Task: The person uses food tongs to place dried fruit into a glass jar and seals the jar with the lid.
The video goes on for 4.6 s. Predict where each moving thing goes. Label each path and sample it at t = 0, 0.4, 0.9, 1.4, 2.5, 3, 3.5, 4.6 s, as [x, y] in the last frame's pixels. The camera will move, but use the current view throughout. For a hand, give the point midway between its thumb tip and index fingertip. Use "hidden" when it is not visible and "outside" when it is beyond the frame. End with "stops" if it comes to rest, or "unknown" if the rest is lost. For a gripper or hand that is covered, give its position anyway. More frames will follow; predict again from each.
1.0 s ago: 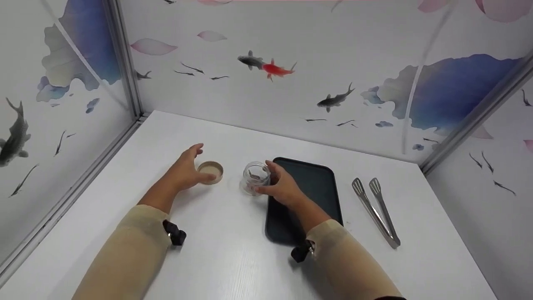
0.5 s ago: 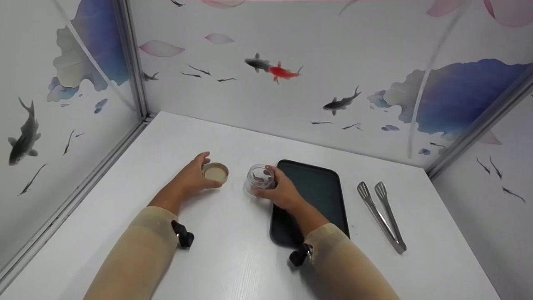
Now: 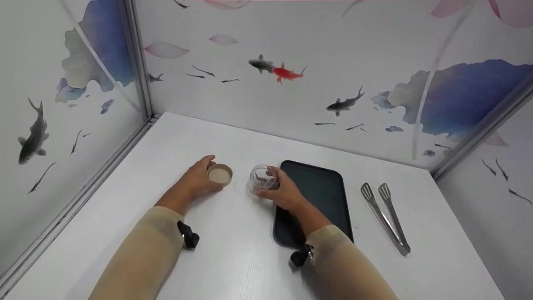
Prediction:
clear glass jar: [262, 181] [262, 181] [262, 181] [264, 178] [269, 176] [273, 177] [270, 179] [270, 183]
round beige jar lid: [220, 175] [225, 174] [235, 173] [237, 170] [252, 156] [260, 162] [265, 169] [267, 172]
left hand: [224, 171] [230, 170] [240, 169] [241, 166] [261, 158] [272, 162] [276, 168] [276, 171]

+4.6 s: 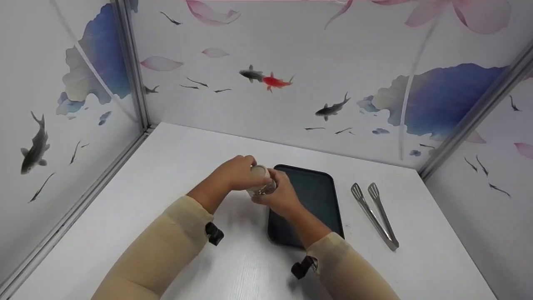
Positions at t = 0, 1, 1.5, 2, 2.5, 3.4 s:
clear glass jar: [262, 186] [262, 185] [262, 185] [261, 186] [258, 179] [251, 184]
left hand: [267, 173] [269, 174] [270, 173] [270, 175] [265, 169] [253, 177]

